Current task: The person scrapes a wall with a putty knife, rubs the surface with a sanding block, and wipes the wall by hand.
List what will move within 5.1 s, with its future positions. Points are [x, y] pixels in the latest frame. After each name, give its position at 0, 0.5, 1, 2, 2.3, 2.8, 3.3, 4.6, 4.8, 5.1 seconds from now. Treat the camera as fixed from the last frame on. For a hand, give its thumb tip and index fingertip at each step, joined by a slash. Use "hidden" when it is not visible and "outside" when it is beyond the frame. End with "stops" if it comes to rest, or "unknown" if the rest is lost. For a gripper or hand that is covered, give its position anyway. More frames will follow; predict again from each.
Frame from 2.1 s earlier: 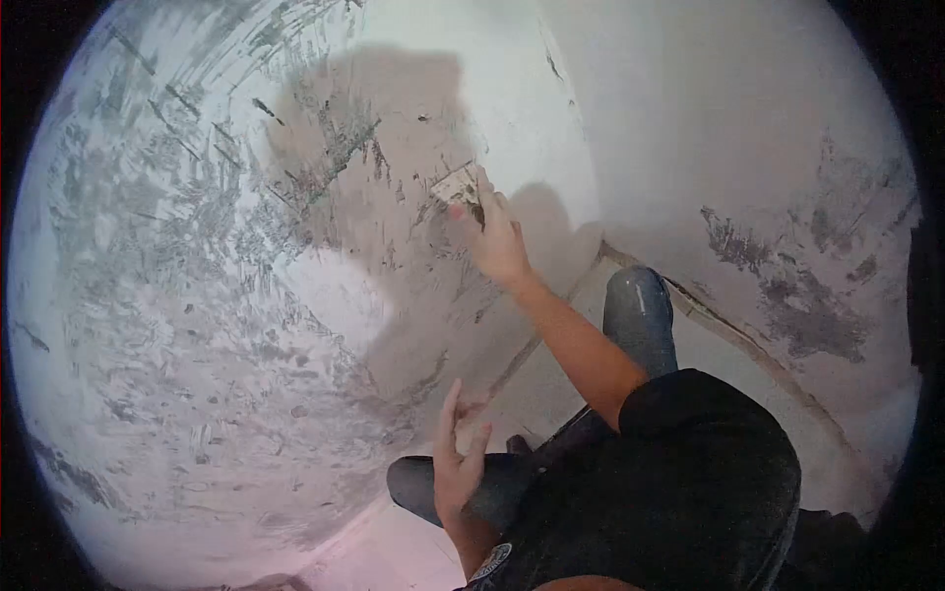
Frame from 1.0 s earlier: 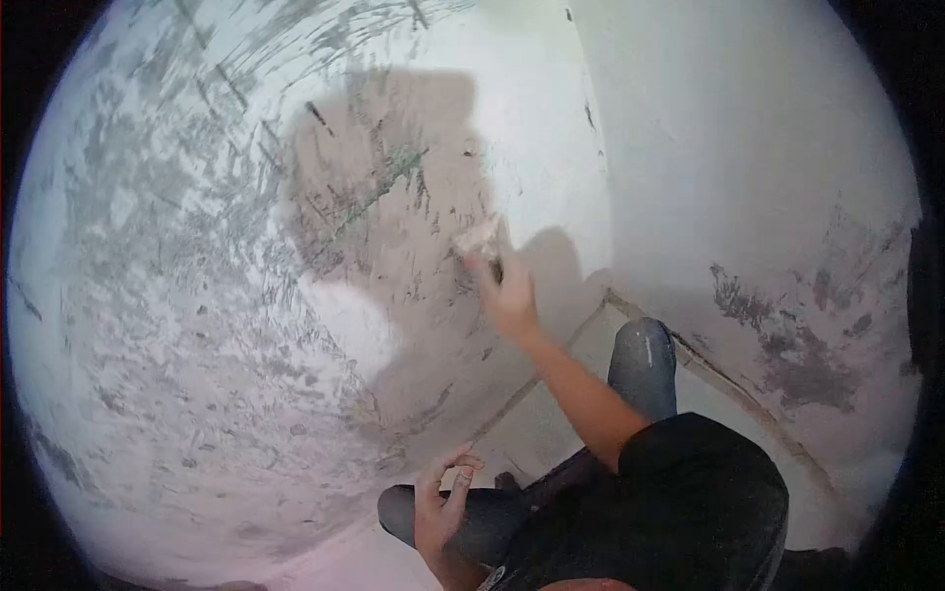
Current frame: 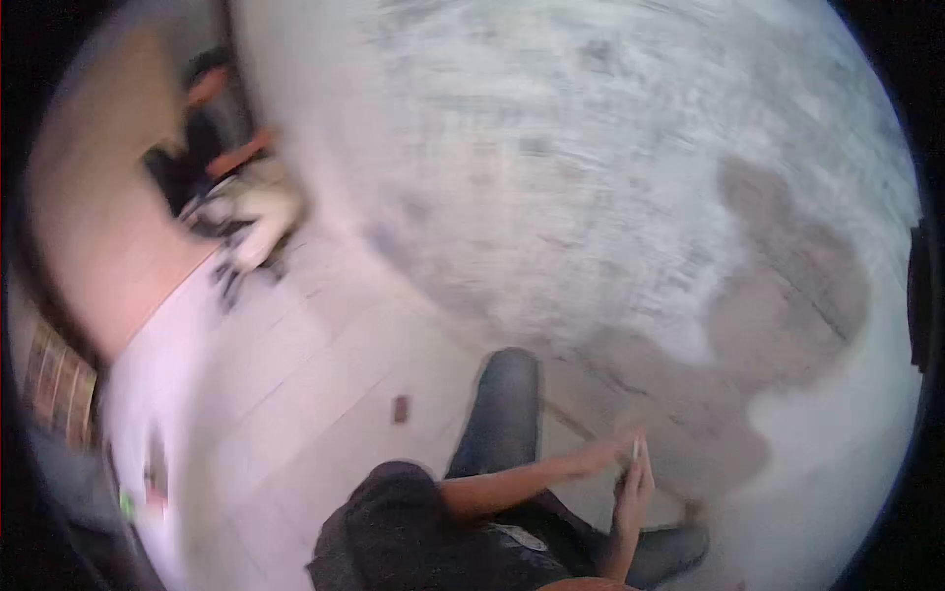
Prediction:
metal putty knife with dark handle: [636, 458] [606, 453] [760, 453] [776, 401] [776, 398] [781, 397] [726, 476] [593, 452] [588, 449] [585, 452]
left hand: [636, 435]/[640, 419] [623, 420]/[644, 423] [723, 458]/[761, 468] [770, 422]/[778, 425] [765, 425]/[773, 429] [769, 424]/[778, 427] [680, 454]/[712, 435] [592, 422]/[607, 413] stops
right hand: [638, 458]/[643, 440] [601, 468]/[623, 438] [739, 453]/[758, 449] [764, 409]/[770, 403] [756, 410]/[764, 404] [762, 405]/[775, 400] [728, 471]/[733, 471] [576, 461]/[610, 433] stops

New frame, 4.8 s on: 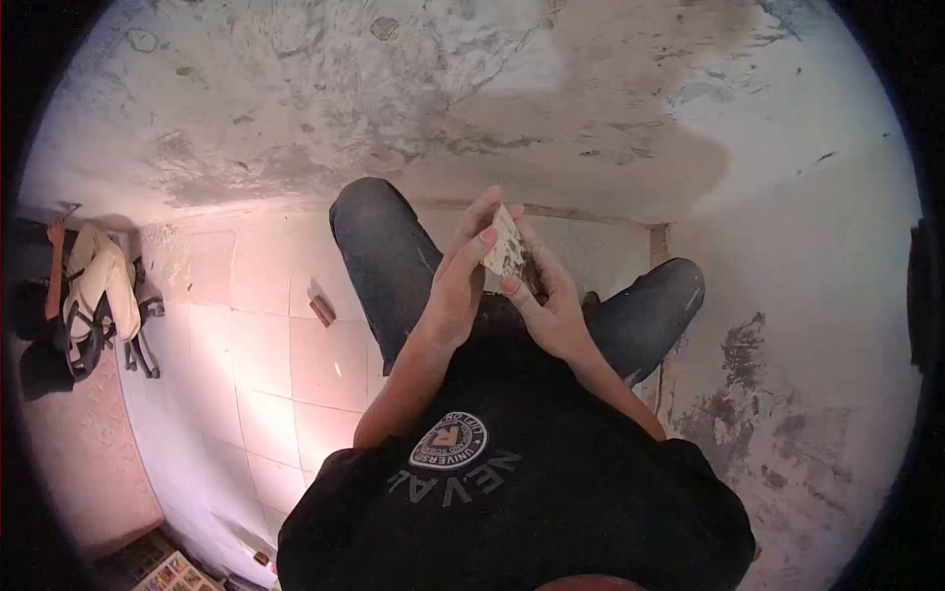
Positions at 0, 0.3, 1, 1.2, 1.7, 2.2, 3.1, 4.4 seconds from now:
metal putty knife with dark handle: [508, 254] [505, 263] [754, 146] [772, 123] [755, 111] [756, 110] [756, 111] [740, 104]
left hand: [483, 227]/[498, 193] [480, 229]/[493, 193] [715, 192]/[770, 195] [752, 166]/[791, 179] [752, 147]/[764, 146] [755, 150]/[760, 147] [758, 147]/[763, 146] [742, 152]/[744, 142]
right hand: [500, 280]/[523, 218] [498, 291]/[517, 223] [722, 164]/[747, 157] [744, 145]/[772, 144] [733, 133]/[734, 122] [733, 135]/[731, 126] [739, 138]/[742, 130] [715, 134]/[713, 127]

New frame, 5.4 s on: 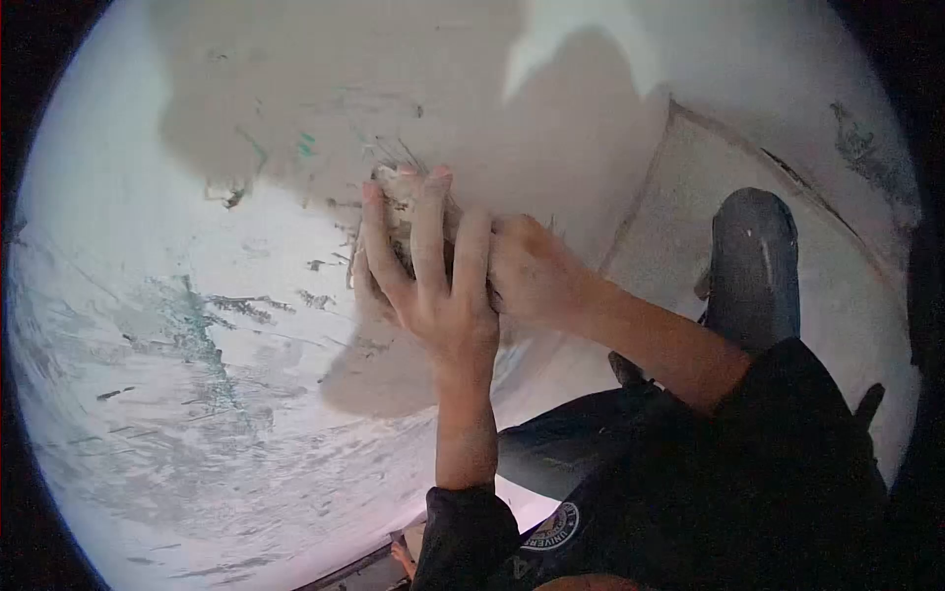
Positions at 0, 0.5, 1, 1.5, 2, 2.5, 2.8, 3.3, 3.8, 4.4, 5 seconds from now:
metal putty knife with dark handle: [400, 230] [404, 228] [396, 218] [383, 215] [381, 197] [373, 192] [373, 196] [377, 203] [327, 188] [362, 214] [348, 195]
left hand: [491, 227]/[480, 222] [500, 230]/[487, 217] [487, 213]/[473, 203] [487, 208]/[471, 200] [494, 192]/[472, 178] [485, 186]/[470, 175] [474, 189]/[459, 180] [456, 205]/[453, 183] [420, 202]/[411, 150] [441, 212]/[427, 171] [436, 182]/[415, 143]
right hand: [464, 272]/[461, 255] [457, 287]/[456, 262] [447, 262]/[449, 249] [448, 267]/[448, 244] [451, 254]/[448, 230] [450, 248]/[446, 225] [441, 247]/[433, 224] [434, 253]/[432, 234] [404, 204]/[397, 198] [425, 230]/[424, 232] [418, 209]/[413, 209]

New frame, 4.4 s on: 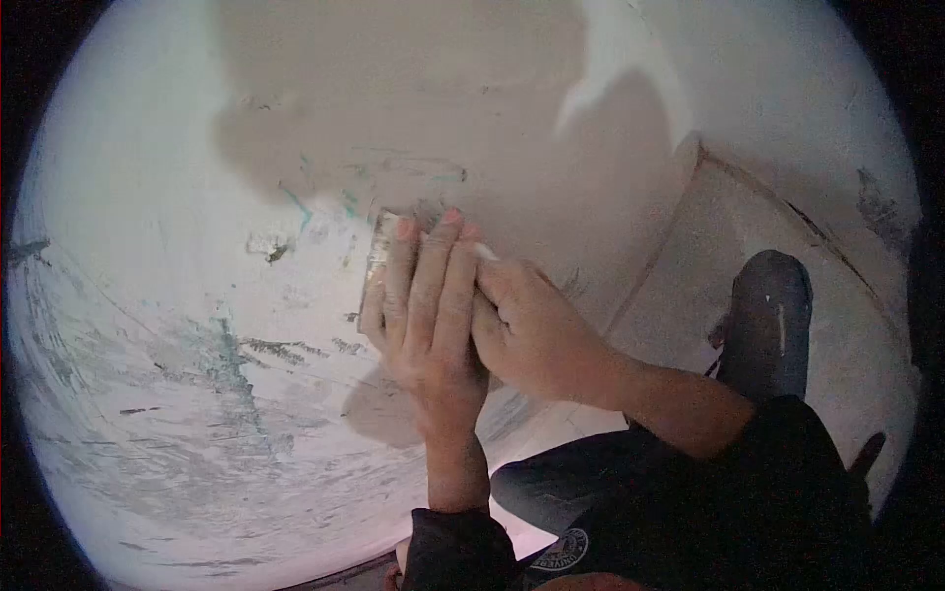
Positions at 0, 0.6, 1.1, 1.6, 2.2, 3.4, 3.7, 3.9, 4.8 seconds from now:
metal putty knife with dark handle: [402, 273] [390, 254] [390, 239] [390, 245] [684, 291] [687, 255] [662, 293] [597, 369] [511, 353]
left hand: [481, 282]/[470, 239] [479, 254]/[462, 211] [469, 235]/[462, 185] [455, 253]/[448, 196] [558, 229]/[478, 179] [463, 493]/[489, 505] [457, 525]/[454, 510] [529, 514]/[499, 487] [518, 369]/[537, 372]
right hand: [462, 295]/[460, 293] [458, 275]/[451, 270] [443, 246]/[441, 248] [439, 259]/[442, 265] [694, 284]/[685, 292] [695, 257]/[692, 269] [662, 305]/[662, 305] [608, 387]/[610, 378] [528, 350]/[509, 352]

